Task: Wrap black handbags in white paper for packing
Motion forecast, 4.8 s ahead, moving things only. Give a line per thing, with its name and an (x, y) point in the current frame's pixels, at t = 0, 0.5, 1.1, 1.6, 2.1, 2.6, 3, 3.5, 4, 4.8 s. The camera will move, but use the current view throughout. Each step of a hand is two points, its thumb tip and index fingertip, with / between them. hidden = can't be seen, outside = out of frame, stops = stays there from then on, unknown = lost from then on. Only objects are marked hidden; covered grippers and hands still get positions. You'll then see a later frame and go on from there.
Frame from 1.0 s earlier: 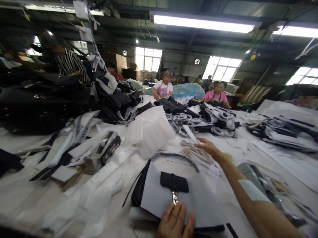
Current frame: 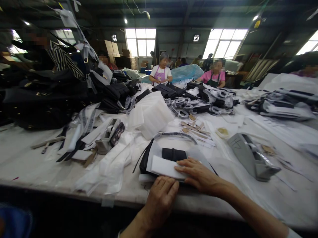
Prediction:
black handbag with white paper cover: (171, 162) (174, 161) (175, 162) (173, 160) (170, 157) (165, 152) (164, 145) (161, 142) (174, 154) (184, 160)
white foam pad: (169, 168) (174, 167) (177, 166) (174, 165) (170, 157) (160, 148) (162, 141) (167, 147) (173, 152) (188, 165)
thin white paper strip: hidden hidden hidden hidden hidden hidden (217, 158) (200, 170) (202, 191) (199, 150)
left hand: (175, 189)/(181, 185) (174, 175)/(180, 166) (179, 180)/(182, 169) (176, 176)/(180, 166) (171, 166)/(175, 160) (159, 159)/(164, 149) (159, 153)/(160, 143) (157, 150)/(155, 140) (173, 161)/(179, 153) (191, 175)/(195, 169)
right hand: (187, 180)/(175, 169) (185, 183)/(177, 168) (191, 180)/(181, 168) (188, 174)/(180, 166) (183, 168)/(172, 156) (220, 165)/(219, 157) (203, 138)/(199, 134) (197, 154)/(200, 146) (201, 183)/(197, 173) (196, 148)/(197, 152)

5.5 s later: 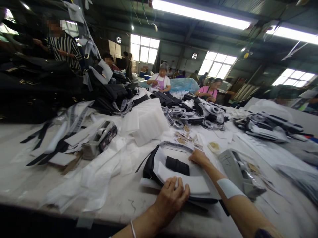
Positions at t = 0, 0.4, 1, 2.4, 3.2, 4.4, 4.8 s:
white foam pad: (180, 180) (181, 181) (180, 182) (176, 175) stops
thin white paper strip: (194, 163) (192, 162) (191, 163) (190, 179) (192, 186) stops
left hand: (184, 193)/(188, 185) (183, 192)/(187, 185) (184, 192)/(188, 185) (183, 192)/(191, 185) (186, 194)/(195, 189) (193, 196)/(191, 189) (191, 198)/(191, 191)
right hand: (188, 154)/(190, 156) (187, 153)/(190, 152) (184, 160)/(186, 159) (198, 199)/(192, 195) outside/(193, 228) (199, 201)/(193, 195) outside/(189, 237)

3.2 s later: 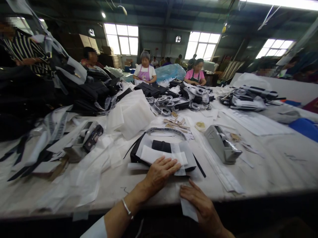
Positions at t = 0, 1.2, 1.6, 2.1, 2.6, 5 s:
thin white paper strip: (178, 163) (177, 160) (178, 162) (177, 159) stops
left hand: (173, 172)/(181, 165) (179, 171)/(177, 167) (178, 174)/(178, 168) (176, 172)/(178, 168) (173, 167)/(177, 165) (178, 177)/(181, 165)
right hand: (189, 203)/(180, 197) (184, 174)/(177, 171) (190, 211)/(177, 205) (183, 165)/(179, 166) (177, 157)/(178, 157) unknown

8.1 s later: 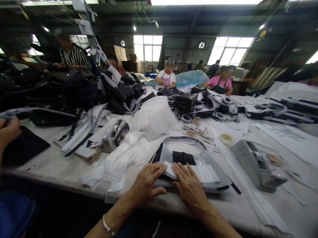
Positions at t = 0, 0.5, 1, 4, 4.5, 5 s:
black handbag with white paper cover: (186, 169) (186, 168) (186, 168) hidden hidden (172, 156)
white foam pad: (191, 173) (190, 172) (191, 174) hidden hidden (174, 151)
thin white paper strip: (205, 172) (205, 171) (206, 174) hidden hidden (192, 152)
thin white paper strip: hidden hidden hidden hidden (254, 192) (204, 175)
left hand: (163, 184)/(167, 166) (159, 174)/(167, 163) (162, 180)/(171, 173) unknown
right hand: (177, 179)/(171, 166) (176, 176)/(171, 165) (172, 182)/(171, 169) (233, 146)/(235, 149) (253, 182)/(251, 184) (204, 193)/(204, 194)

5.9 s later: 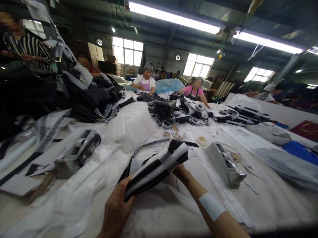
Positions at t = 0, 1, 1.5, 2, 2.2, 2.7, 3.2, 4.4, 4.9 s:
black handbag with white paper cover: (154, 169) (150, 162) (146, 158) (157, 168) (161, 174) (161, 177) (158, 175) (164, 176) (164, 174)
white foam pad: (152, 162) (143, 161) (140, 159) (154, 162) (162, 168) (163, 181) (161, 180) (169, 179) (168, 178)
thin white paper strip: (168, 159) (162, 149) (159, 147) (170, 158) (181, 170) (181, 181) (180, 181) (185, 178) (184, 177)
thin white paper strip: (171, 188) (146, 198) (153, 192) (147, 204) (147, 209) (149, 160) (149, 155) (149, 183) (149, 180)
left hand: (130, 191)/(131, 178) (130, 188)/(128, 175) (129, 188)/(126, 175) (127, 190)/(132, 175) (135, 188)/(146, 176) (139, 197)/(147, 185) (140, 197)/(148, 184) (142, 194)/(148, 185) (141, 192)/(149, 183)
right hand: (166, 157)/(164, 156) outside/(153, 204) (148, 173)/(147, 164) (160, 211)/(155, 197) (157, 235)/(150, 231) (154, 156)/(158, 159) (152, 148)/(155, 148) (152, 221)/(146, 214) (149, 227)/(150, 229)

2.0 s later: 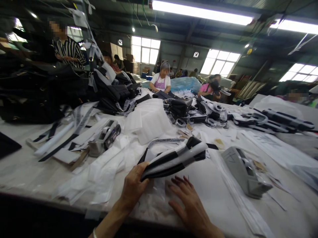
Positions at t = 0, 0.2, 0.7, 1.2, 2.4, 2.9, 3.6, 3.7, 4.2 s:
black handbag with white paper cover: (171, 161) (176, 167) (175, 170) (172, 167) (178, 169) stops
white foam pad: (169, 155) (177, 162) (176, 173) (175, 173) (182, 173) stops
thin white paper strip: (185, 153) (196, 166) (196, 177) (195, 176) (199, 174) stops
thin white paper strip: (160, 192) (161, 195) (163, 154) (163, 149) (163, 173) (163, 171) (163, 173) (163, 173) (163, 168)
left hand: (144, 175)/(149, 163) (151, 174)/(161, 166) (154, 183)/(161, 175) (155, 183)/(162, 174) (156, 181)/(162, 174) (156, 180)/(164, 173) (157, 183)/(164, 177) (157, 184)/(164, 177) (161, 184)/(162, 175)
right hand: (172, 200)/(168, 187) (170, 218)/(164, 213) (168, 150)/(171, 154) (166, 143)/(169, 143) (166, 205)/(161, 198) (162, 210)/(163, 212) (164, 224)/outside (168, 188)/(168, 193) (164, 181)/(162, 183)

